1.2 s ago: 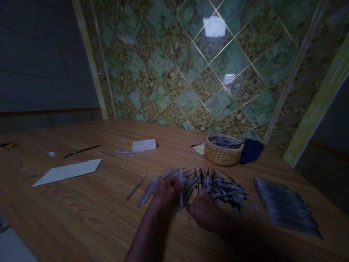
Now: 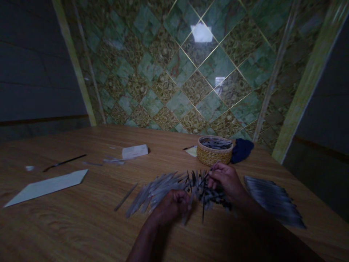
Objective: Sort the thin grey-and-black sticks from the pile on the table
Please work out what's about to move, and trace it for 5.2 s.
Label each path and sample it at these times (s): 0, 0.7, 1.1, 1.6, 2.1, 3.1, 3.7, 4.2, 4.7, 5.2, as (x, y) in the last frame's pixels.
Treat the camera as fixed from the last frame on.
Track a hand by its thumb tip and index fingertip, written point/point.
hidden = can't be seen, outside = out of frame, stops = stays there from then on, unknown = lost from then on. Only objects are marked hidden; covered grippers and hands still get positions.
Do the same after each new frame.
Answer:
translucent grey pen barrel: (189, 207) (187, 208) (189, 205) (187, 198) (188, 198) (190, 195) (194, 207) (198, 206) (196, 206) (194, 202)
left hand: (190, 209)/(190, 209) (189, 209)/(189, 209) (192, 208)/(190, 209) (192, 201)/(188, 201) (194, 198)/(189, 197) (194, 193)/(189, 193) (199, 198)/(194, 197) (201, 201)/(196, 200) (201, 202)/(195, 202) (197, 195)/(190, 195)
right hand: (209, 172)/(212, 173) (206, 171)/(210, 172) (201, 179)/(205, 179) (205, 185)/(207, 189) (211, 208)/(206, 209) (198, 221)/(197, 221) (197, 229)/(198, 229) (198, 228)/(200, 229) (198, 227)/(199, 228) (198, 223)/(200, 222)

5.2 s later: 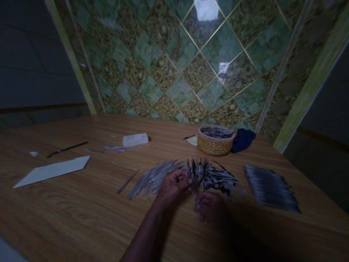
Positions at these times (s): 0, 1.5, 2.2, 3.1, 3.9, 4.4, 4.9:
translucent grey pen barrel: (192, 187) (194, 183) (198, 188) (198, 190) (201, 189) stops
left hand: (195, 181)/(188, 181) (195, 178)/(190, 179) (202, 195)/(195, 195) (201, 198)/(194, 198) (199, 206)/(204, 210) stops
right hand: (196, 207)/(197, 205) (199, 197)/(199, 199) (197, 209)/(198, 210) (199, 203)/(201, 197) (200, 192)/(199, 194) (198, 192)/(198, 195) (201, 192)/(200, 194)

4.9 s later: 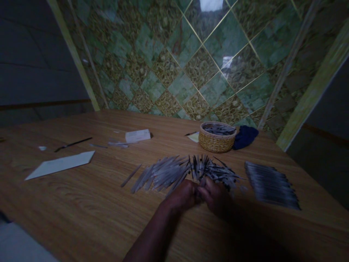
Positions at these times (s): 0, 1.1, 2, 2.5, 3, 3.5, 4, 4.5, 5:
translucent grey pen barrel: (202, 183) hidden (196, 175) (196, 175) (196, 175) (196, 174) (200, 180) (201, 182) (201, 183)
right hand: (201, 187)/(200, 190) (216, 184)/(214, 186) (213, 184)/(210, 185) (212, 185)/(209, 183) (212, 186)/(210, 188) (213, 175)/(212, 174) (216, 171)/(215, 170) stops

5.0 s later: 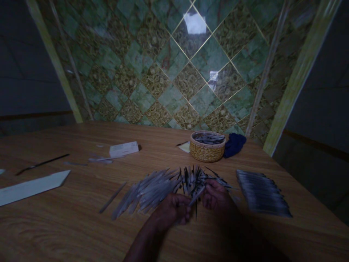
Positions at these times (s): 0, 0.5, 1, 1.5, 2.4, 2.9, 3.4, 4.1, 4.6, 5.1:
translucent grey pen barrel: (194, 199) (193, 202) (193, 201) (194, 205) (194, 206) (195, 206) (199, 202) (215, 197) (240, 231) (227, 214)
left hand: (193, 210)/(191, 216) (195, 209)/(192, 218) (192, 209)/(187, 217) (186, 216)/(185, 220) (188, 217)/(187, 222) (188, 217)/(188, 220) (187, 210)/(190, 215) (201, 205)/(205, 210) (223, 241)/(229, 244) (231, 235)/(224, 227)
right hand: (207, 185)/(206, 183) (206, 186)/(205, 184) (206, 192)/(205, 190) (204, 194)/(207, 206) (205, 193)/(206, 203) (204, 193)/(208, 204) (207, 188)/(210, 198) (221, 188)/(227, 201) (256, 225)/(259, 235) (223, 230)/(216, 226)

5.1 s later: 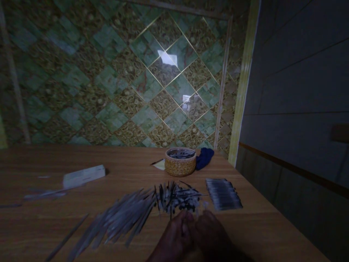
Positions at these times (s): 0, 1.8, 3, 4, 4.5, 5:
translucent grey pen barrel: hidden hidden hidden (171, 218) (175, 223) (165, 209)
right hand: (194, 233)/(189, 232) (195, 222)/(191, 228) (190, 226)/(185, 233) (186, 228)/(184, 234) (180, 241)/(182, 248) (190, 216)/(186, 215)

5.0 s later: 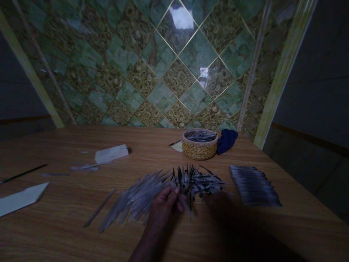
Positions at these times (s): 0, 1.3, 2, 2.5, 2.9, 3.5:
translucent grey pen barrel: (182, 199) (190, 207) (195, 211) (196, 212) (195, 213) (196, 218)
left hand: (181, 187)/(183, 197) (194, 204)/(191, 212) (197, 212)/(192, 223) (198, 213)/(194, 224) (198, 212)/(190, 222) (201, 213)/(191, 222)
right hand: (209, 203)/(204, 200) (194, 228)/(196, 231) (196, 229)/(194, 231) (196, 230)/(194, 234) (194, 230)/(195, 235) (199, 230)/(200, 237)

